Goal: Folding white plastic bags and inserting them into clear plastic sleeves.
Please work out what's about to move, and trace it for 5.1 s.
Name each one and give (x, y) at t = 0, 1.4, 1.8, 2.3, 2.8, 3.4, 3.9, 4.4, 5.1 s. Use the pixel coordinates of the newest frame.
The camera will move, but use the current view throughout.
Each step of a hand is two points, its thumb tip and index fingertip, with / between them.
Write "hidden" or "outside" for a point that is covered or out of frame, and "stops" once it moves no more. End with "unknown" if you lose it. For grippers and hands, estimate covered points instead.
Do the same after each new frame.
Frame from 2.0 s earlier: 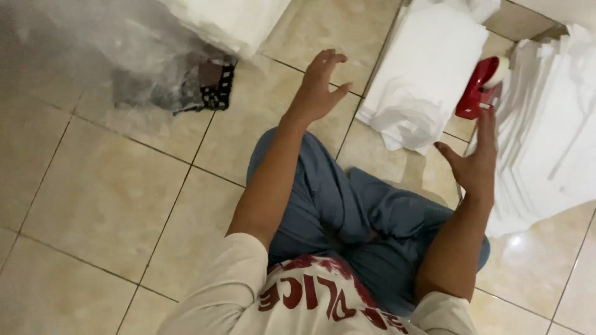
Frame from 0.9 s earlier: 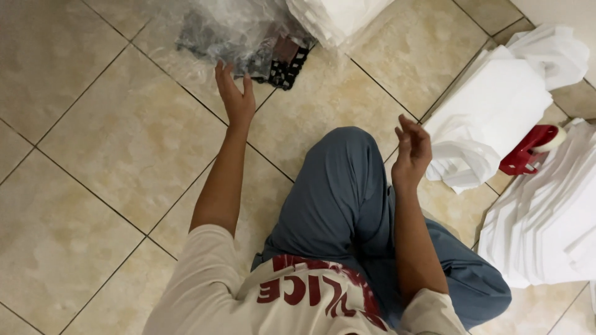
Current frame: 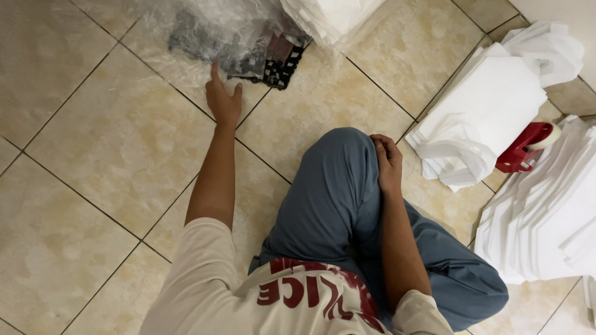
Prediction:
clear plastic sleeve: hidden (191, 57) (186, 55) (196, 54) (212, 25) (285, 91) (434, 119) (568, 169) (546, 168)
pile of crumpled clear plastic sleeves: (214, 33) (214, 33) (214, 33) (214, 33) (214, 33) (214, 33) (214, 33) (221, 4) outside
left hand: (238, 83)/(214, 64) (224, 86)/(224, 82) (219, 85)/(221, 83) (228, 83)/(227, 82) (256, 52)/(263, 57) (358, 121)/(370, 108) (335, 114)/(339, 81) (278, 21)/(258, 11) (503, 105)/(504, 104)
right hand: (380, 141)/(373, 135) (382, 143)/(371, 140) (382, 143)/(371, 140) (381, 143)/(371, 141) (378, 141)/(368, 141) (349, 103)/(349, 83) (544, 111)/(541, 110) outside (576, 205)/(580, 197)

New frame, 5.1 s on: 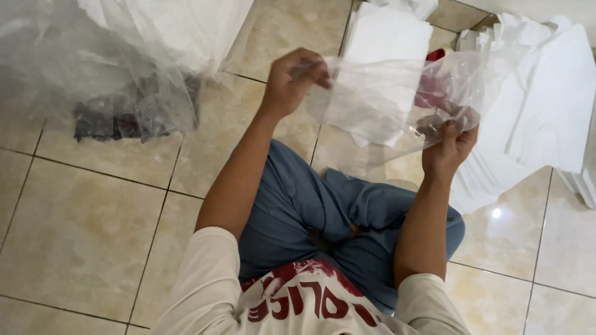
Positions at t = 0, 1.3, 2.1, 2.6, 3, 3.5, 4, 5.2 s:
clear plastic sleeve: (400, 102) (387, 88) (322, 81) (322, 73) (322, 76) (317, 73) (312, 63) (320, 46)
white bag with handles: (384, 74) (384, 74) (384, 74) (384, 74) (384, 74) (384, 74) (376, 77) (466, 60)
left hand: (323, 70)/(326, 68) (258, 48)/(254, 41) (261, 40)/(260, 40) (341, 134)/(337, 83) (342, 156)/(336, 112) (321, 138)/(323, 120) (326, 133)/(324, 116) (344, 85)/(338, 84)
right hand: (452, 120)/(456, 111) (427, 106)/(422, 94) (376, 127)/(395, 100) (368, 109)/(393, 92) (378, 118)/(397, 91) (430, 106)/(431, 102) (394, 117)/(407, 114) (475, 115)/(483, 112)

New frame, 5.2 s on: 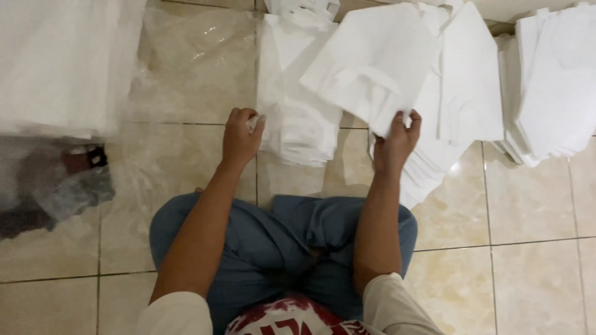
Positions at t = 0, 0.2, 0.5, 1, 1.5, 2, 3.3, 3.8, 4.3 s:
clear plastic sleeve: (223, 79) (228, 77) (226, 84) (218, 83) (213, 105) stops
white bag with handles: (377, 65) (382, 72) (366, 110) (353, 134) (352, 130) (328, 128) (195, 108) (240, 114) (312, 117)
pile of crumpled clear plastic sleeves: (51, 177) (51, 177) (51, 177) (51, 177) (51, 177) outside outside outside outside
left hand: (262, 116)/(256, 115) (274, 116)/(271, 115) (289, 125)/(279, 119) (272, 107)/(272, 107) (199, 138)/(185, 122) (166, 182)/(160, 166) outside outside (258, 123)/(237, 90)
right hand: (401, 116)/(408, 112) (388, 132)/(400, 118) (358, 163)/(362, 137) (350, 193)/(348, 169) (343, 177)/(349, 158) (326, 177)/(325, 153) (214, 162)/(219, 125) (256, 160)/(264, 123) (323, 178)/(332, 146)

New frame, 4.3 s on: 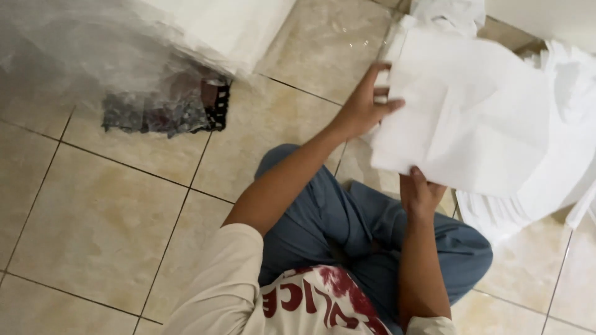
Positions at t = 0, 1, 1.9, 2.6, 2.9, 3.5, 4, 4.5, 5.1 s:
clear plastic sleeve: (340, 51) (340, 51) (344, 83) (361, 85) (369, 87) (378, 87) (373, 88) (373, 91) (377, 91)
white bag with handles: (456, 112) (390, 168) (404, 198) (393, 217) (386, 215) (392, 193) (400, 190) (404, 172) (393, 150)
left hand: (402, 102)/(392, 68) (357, 117)/(375, 109) (355, 133)/(353, 133) (373, 108)/(371, 111) (373, 107)/(378, 108) (378, 105)/(375, 106) (369, 116)/(368, 116) (357, 112)/(366, 111) (366, 122)/(378, 118)
right hand: (428, 174)/(447, 149) (439, 172)/(450, 140) (457, 188)/(449, 186) (442, 194)/(435, 197) (438, 192)/(427, 192) (448, 180)/(438, 170) (460, 176)/(450, 168) (460, 167)/(453, 156) (431, 151)/(428, 140)

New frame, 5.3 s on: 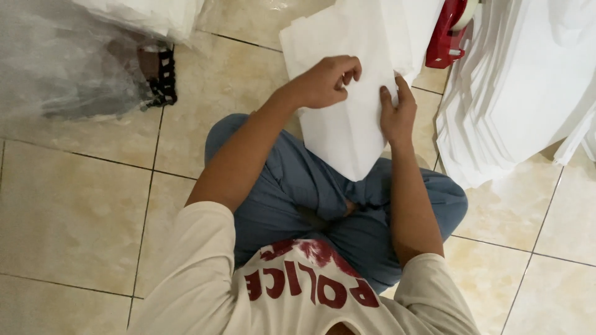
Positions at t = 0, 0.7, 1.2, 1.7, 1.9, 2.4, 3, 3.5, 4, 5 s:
clear plastic sleeve: (340, 37) (327, 38) (312, 33) (317, 47) (321, 60) (309, 64) (293, 47) (285, 26) (287, 26) hidden
white bag with handles: (343, 88) (313, 51) (299, 36) (301, 81) (302, 101) (297, 107) (297, 63) (284, 19) (273, 8) (259, 10)
white bag with handles: (414, 28) (414, 28) (414, 28) (414, 28) (414, 28) (414, 28) (414, 28) (383, 39) (467, 29) (364, 55)
left hand: (342, 89)/(352, 84) (342, 92)/(352, 84) (339, 112)/(346, 109) (333, 88)/(326, 92) (326, 79)/(320, 83) (313, 106)/(314, 99) (305, 130)/(305, 111) (301, 110)/(299, 105) (298, 96)/(296, 86) (268, 56)/(265, 25)
right hand: (385, 88)/(393, 72) (358, 110)/(371, 98) (328, 110)/(324, 103) (339, 130)/(338, 99) (338, 147)/(344, 139) (303, 135)/(312, 109) (409, 102)/(409, 87) (403, 82)/(423, 77) (479, 69)/(488, 72) (489, 86)/(469, 46)

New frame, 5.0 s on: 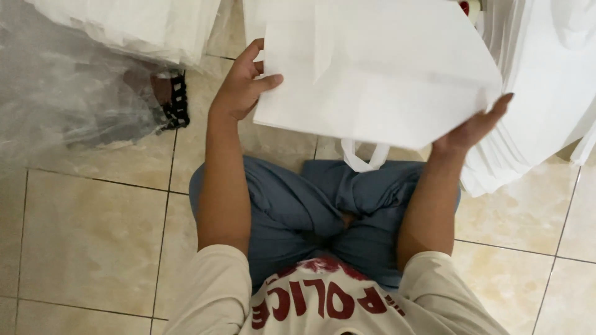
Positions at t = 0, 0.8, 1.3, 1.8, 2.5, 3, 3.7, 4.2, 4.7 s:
clear plastic sleeve: hidden (293, 41) (283, 46) (292, 48) (311, 51) (318, 56) (325, 62) (316, 67) (303, 65)
white bag with handles: (377, 70) (345, 135) (397, 91) (351, 171) (356, 163) (366, 138) (347, 106) (340, 107) (328, 87)
left hand: (283, 76)/(278, 47) (287, 113)/(299, 101) (306, 109)/(300, 92) (307, 114)/(301, 93) (277, 68)/(283, 66) (266, 106)/(277, 97) (308, 127)/(316, 126) (315, 139)/(325, 139) (321, 138)/(329, 136)
right hand: (505, 94)/(480, 54) (399, 133)/(391, 108) (449, 112)/(446, 96) (402, 145)/(386, 133) (398, 143)/(383, 127) (413, 136)/(409, 117) (370, 114)/(390, 90) (359, 127)/(369, 102) (326, 117)/(318, 82)

